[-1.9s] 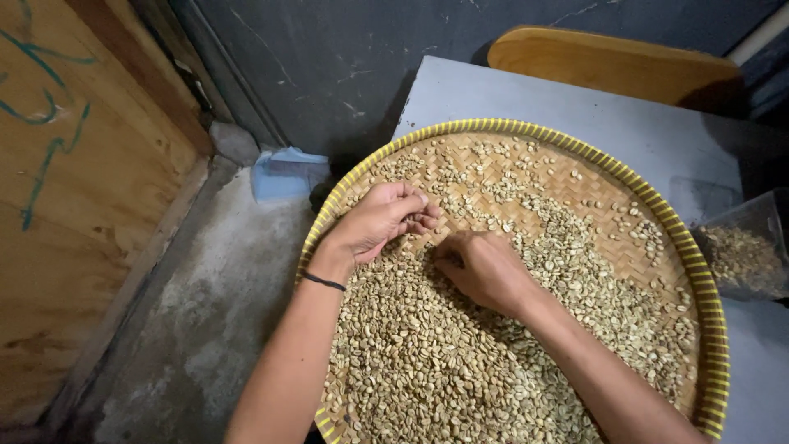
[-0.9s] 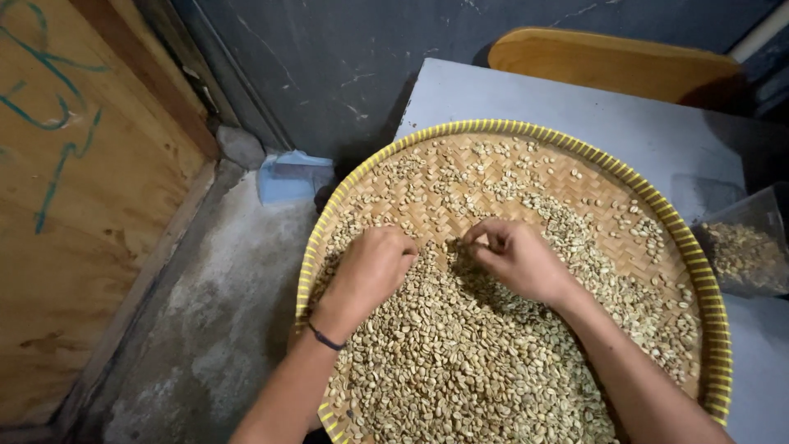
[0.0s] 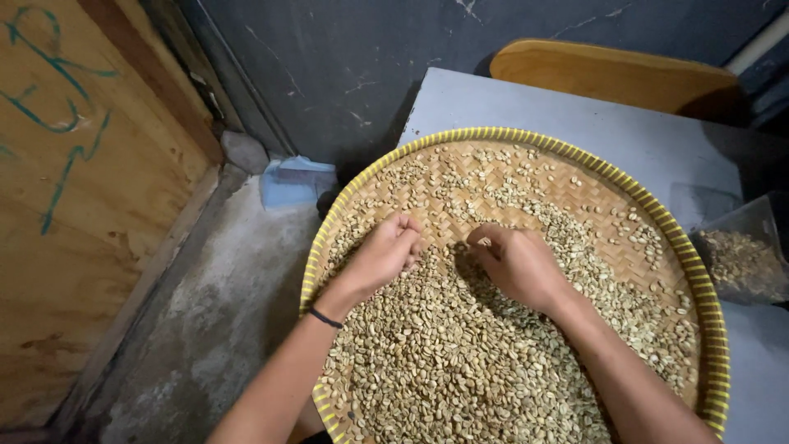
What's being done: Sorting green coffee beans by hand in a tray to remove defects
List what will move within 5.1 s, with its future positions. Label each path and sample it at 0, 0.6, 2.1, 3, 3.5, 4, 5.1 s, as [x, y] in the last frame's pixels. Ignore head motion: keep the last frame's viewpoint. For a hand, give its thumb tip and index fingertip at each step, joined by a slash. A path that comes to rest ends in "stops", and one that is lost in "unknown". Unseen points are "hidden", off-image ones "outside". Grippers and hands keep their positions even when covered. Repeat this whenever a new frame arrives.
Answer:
pile of green coffee beans: [475, 349] [475, 349] [475, 349] [475, 349] [475, 349] [475, 349] [511, 352]
left hand: [415, 235]/[420, 231] [431, 254]/[428, 261] [423, 212]/[426, 208] [417, 200]/[413, 202] [458, 201]/[475, 218] [608, 233]/[573, 191] [563, 329]/[537, 263]
right hand: [474, 259]/[466, 250] [470, 270]/[459, 265] [475, 274]/[480, 269] [455, 280]/[446, 264] [498, 211]/[487, 242] [530, 216]/[509, 223] [658, 224]/[652, 208]

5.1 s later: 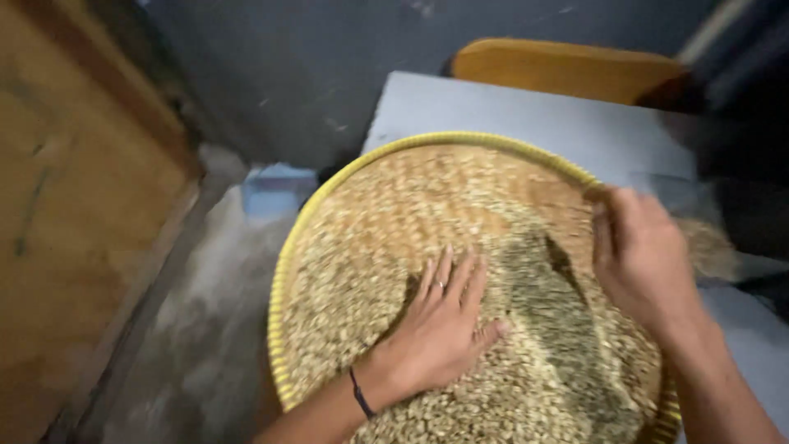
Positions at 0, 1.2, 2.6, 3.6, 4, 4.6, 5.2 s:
pile of green coffee beans: [475, 345] [434, 340] [453, 348] [410, 343] stops
left hand: [509, 324]/[489, 259] [376, 311]/[384, 294] [510, 265]/[497, 255] [295, 300]/[299, 296] [291, 297]/[301, 294] [294, 294]/[307, 288] [336, 231]/[339, 228]
right hand: [597, 213]/[592, 199] [370, 290]/[339, 254] [504, 199]/[495, 190] [326, 297]/[325, 285] [328, 298]/[322, 284] [339, 294]/[347, 284] [384, 214]/[376, 208]

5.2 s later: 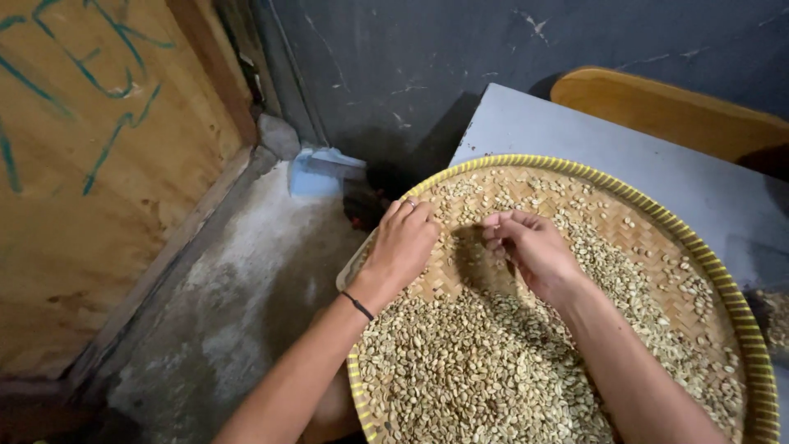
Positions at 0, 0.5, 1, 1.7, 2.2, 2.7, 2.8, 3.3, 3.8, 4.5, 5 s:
left hand: [430, 239]/[432, 237] [436, 226]/[434, 223] [432, 264]/[435, 265] [437, 236]/[432, 234] [421, 268]/[422, 270] [418, 276]/[413, 281] [416, 272]/[414, 278] [419, 269]/[413, 270] [427, 262]/[417, 262] [489, 266]/[490, 266] [494, 294]/[503, 297]
right hand: [497, 236]/[488, 228] [456, 248]/[453, 239] [491, 235]/[478, 238] [458, 268]/[451, 260] [470, 259]/[469, 260] [450, 306]/[432, 301] [433, 307]/[418, 295] [418, 308]/[411, 297] [490, 292]/[481, 294] [516, 279]/[517, 280] [571, 273]/[549, 269]

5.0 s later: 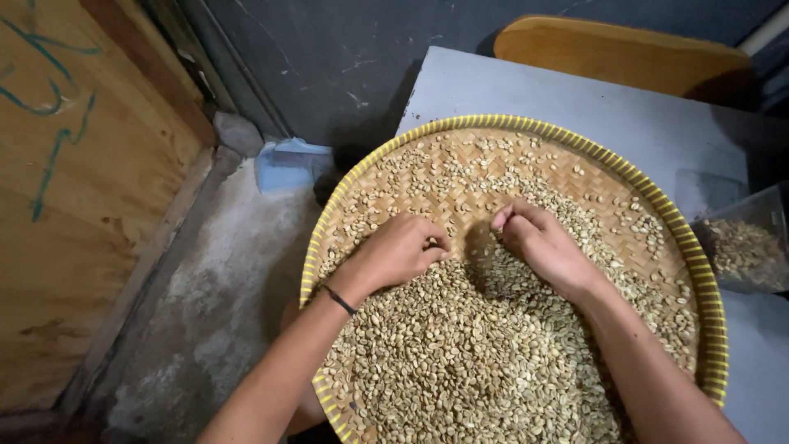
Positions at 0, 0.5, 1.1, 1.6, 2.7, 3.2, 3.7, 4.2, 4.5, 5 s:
left hand: [437, 261]/[447, 263] [432, 208]/[436, 224] [438, 258]/[448, 256] [464, 276]/[473, 268] [453, 263]/[465, 266] [468, 269]/[474, 271] [469, 268]/[466, 272] [467, 221]/[471, 225] [488, 198]/[496, 205] [561, 211]/[548, 171]
right hand: [512, 228]/[491, 228] [477, 262]/[465, 257] [473, 270]/[472, 269] [517, 227]/[515, 225] [505, 263]/[503, 261] [532, 240]/[515, 257] [503, 292]/[499, 285] [557, 219]/[540, 213] [539, 182]/[488, 228] [518, 214]/[505, 231]

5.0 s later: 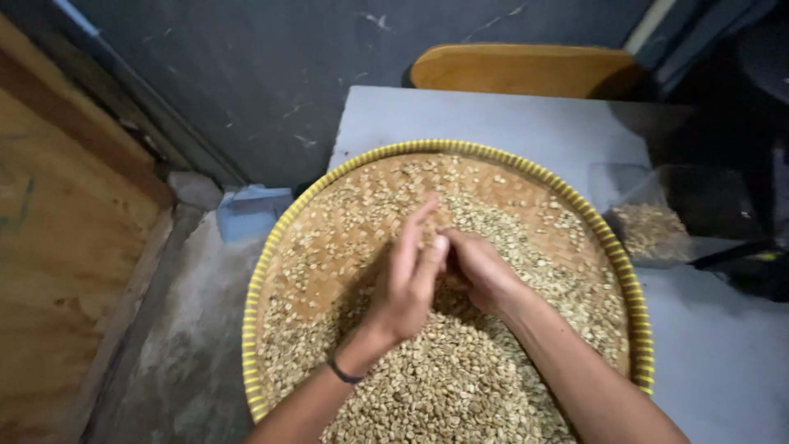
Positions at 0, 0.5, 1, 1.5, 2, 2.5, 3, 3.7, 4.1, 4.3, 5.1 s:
left hand: [440, 235]/[437, 196] [488, 299]/[477, 244] [468, 326]/[462, 279] [416, 319]/[407, 277] [415, 269]/[415, 265] [418, 258]/[420, 258] [427, 264]/[434, 260] [417, 258]/[423, 258] [426, 265]/[431, 261] [427, 267]/[427, 265] [387, 224]/[389, 224]
right hand: [435, 235]/[428, 252] [662, 133]/[653, 173] [512, 239]/[489, 223] [464, 257]/[452, 232] [459, 266]/[453, 258] [457, 266]/[449, 257] [457, 259]/[449, 257] [449, 265]/[442, 258] [471, 235]/[469, 235] [473, 234]/[470, 233] [453, 265]/[453, 259]

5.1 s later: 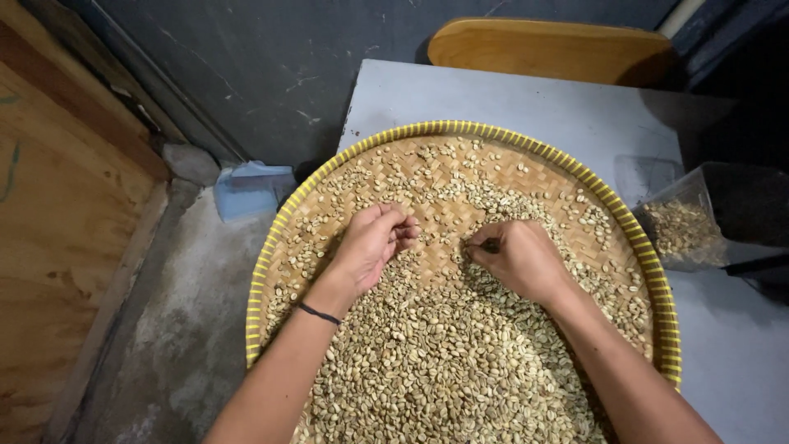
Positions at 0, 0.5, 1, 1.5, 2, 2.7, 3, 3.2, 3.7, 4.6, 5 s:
left hand: [403, 213]/[405, 213] [420, 263]/[428, 253] [418, 224]/[419, 232] [402, 213]/[409, 226] [407, 244]/[413, 239] [410, 265]/[410, 267] [401, 238]/[405, 239] [392, 217]/[399, 220] [411, 247]/[425, 241] [429, 265]/[438, 257] [426, 258]/[424, 256]
right hand: [472, 260]/[472, 253] [493, 228]/[491, 230] [496, 250]/[478, 264] [479, 228]/[460, 243] [460, 250]/[458, 249] [442, 252]/[432, 241] [437, 263]/[429, 256] [459, 244]/[448, 240] [487, 245]/[479, 240] [474, 269]/[466, 266] [510, 230]/[503, 227]

